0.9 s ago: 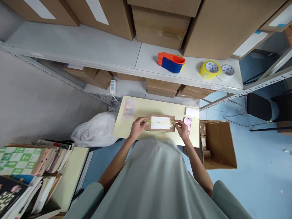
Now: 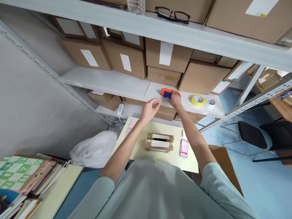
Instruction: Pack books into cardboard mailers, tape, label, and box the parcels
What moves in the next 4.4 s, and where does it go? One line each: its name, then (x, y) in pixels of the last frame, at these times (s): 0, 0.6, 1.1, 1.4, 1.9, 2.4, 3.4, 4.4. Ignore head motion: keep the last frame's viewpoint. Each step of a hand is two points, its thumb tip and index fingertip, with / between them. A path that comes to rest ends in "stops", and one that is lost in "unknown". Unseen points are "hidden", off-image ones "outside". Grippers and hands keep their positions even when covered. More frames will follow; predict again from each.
orange and blue tape dispenser: (169, 94) (163, 119) (163, 135) (161, 139) (159, 144) (162, 134) (154, 134) (168, 137)
left hand: (158, 105)/(161, 100) (145, 127)/(146, 123) (150, 133)/(151, 131) (150, 135)/(150, 137) (147, 139)/(149, 143) (142, 138)/(143, 142) (150, 142)/(148, 136) (153, 143)/(154, 138)
right hand: (168, 97)/(171, 93) (162, 124)/(167, 117) (162, 142)/(166, 133) (160, 145)/(165, 136) (159, 147)/(165, 142) (158, 135)/(168, 135) (148, 134)/(161, 134) (163, 136)/(175, 137)

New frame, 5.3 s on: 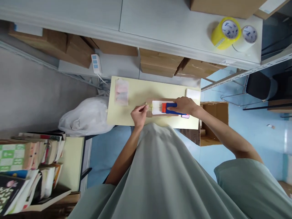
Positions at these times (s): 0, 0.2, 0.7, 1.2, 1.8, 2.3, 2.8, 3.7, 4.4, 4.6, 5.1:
small cardboard box with white labels: (157, 108) (155, 106) (151, 107) (153, 106) (152, 107) (154, 112) (154, 112) (155, 108) (156, 106) (156, 101) (156, 106)
orange and blue tape dispenser: (171, 108) (169, 109) (184, 110) (176, 109) (176, 110) (184, 70) (175, 24) (177, 30) stops
left hand: (147, 105)/(146, 105) (142, 103)/(142, 103) (135, 104)/(135, 104) (137, 103)/(136, 103) (136, 103)/(134, 102) (164, 67)/(167, 58) (155, 55)/(159, 47) (141, 105)/(137, 109) (137, 104)/(138, 104) (138, 110)/(139, 109) (139, 113)/(140, 110)
right hand: (167, 109)/(175, 108) (165, 109)/(173, 108) (181, 110)/(190, 110) (175, 111)/(182, 110) (176, 112)/(181, 113) (184, 75)/(193, 70) (176, 33)/(180, 25) (166, 106)/(169, 110) (170, 105)/(170, 110) (171, 109)/(170, 111) (172, 112)/(170, 111)

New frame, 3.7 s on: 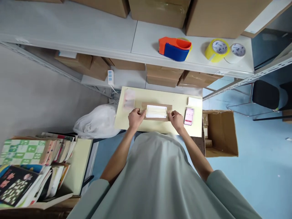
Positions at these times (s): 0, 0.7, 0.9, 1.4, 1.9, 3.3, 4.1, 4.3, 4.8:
small cardboard box with white labels: (156, 112) (157, 110) (158, 106) (158, 112) (157, 108) stops
left hand: (145, 110)/(142, 113) (141, 109)/(142, 109) (142, 115)/(144, 114) (143, 118)/(144, 116) (138, 111)/(140, 107) (149, 120)/(148, 118) (131, 106)/(128, 104) (131, 102)/(125, 103) (129, 104)/(124, 102)
right hand: (168, 111)/(171, 116) (171, 110)/(171, 115) (172, 114)/(171, 117) (174, 118)/(173, 117) (172, 112)/(170, 112) (170, 106)/(167, 101) (168, 105)/(166, 103) (167, 109)/(165, 107) (168, 113)/(166, 113)

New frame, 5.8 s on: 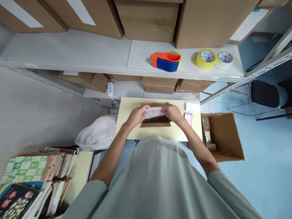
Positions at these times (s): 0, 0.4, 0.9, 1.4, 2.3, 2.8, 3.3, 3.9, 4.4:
left hand: (147, 112)/(150, 109) (148, 114)/(152, 110) (143, 113)/(141, 104) (146, 121)/(144, 114) (146, 118)/(143, 103) (145, 117)/(147, 115) stops
right hand: (162, 110)/(160, 106) (166, 112)/(161, 109) (169, 111)/(167, 108) (166, 120)/(167, 116) (166, 117)/(172, 104) (168, 117)/(168, 116) stops

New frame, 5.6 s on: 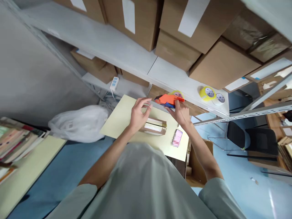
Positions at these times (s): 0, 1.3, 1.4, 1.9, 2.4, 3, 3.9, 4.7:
orange and blue tape dispenser: (170, 100) (149, 129) (149, 128) (143, 117) (137, 118) (141, 121) (159, 126) (175, 132)
left hand: (151, 105)/(152, 100) (141, 124)/(141, 128) (138, 123)/(138, 126) (137, 119)/(137, 123) (142, 121)/(141, 124) (146, 124)/(147, 118) (144, 130)/(146, 123) (143, 125)/(141, 125)
right hand: (165, 107)/(171, 102) (146, 133)/(157, 132) (147, 131)/(158, 130) (139, 118)/(152, 120) (134, 118)/(147, 120) (138, 120)/(151, 122) (156, 127)/(164, 128) (171, 132)/(179, 136)

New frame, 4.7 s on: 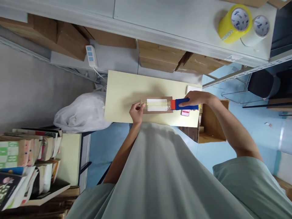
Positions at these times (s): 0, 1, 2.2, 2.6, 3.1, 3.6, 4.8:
small cardboard box with white labels: (157, 105) (156, 105) (144, 101) stops
orange and blue tape dispenser: (182, 105) (180, 107) (164, 108) (163, 118) (161, 139) (166, 148) (181, 131)
left hand: (143, 103)/(141, 103) (144, 103)/(141, 102) (131, 110)/(130, 109) (135, 125)/(134, 120) (148, 144)/(149, 139) (155, 161)/(156, 155) (171, 132)/(168, 132)
right hand: (177, 106)/(189, 107) (178, 109)/(180, 109) (165, 109)/(165, 113) (162, 122)/(164, 120) (158, 146)/(163, 141) (162, 158)/(167, 148) (183, 137)/(182, 127)

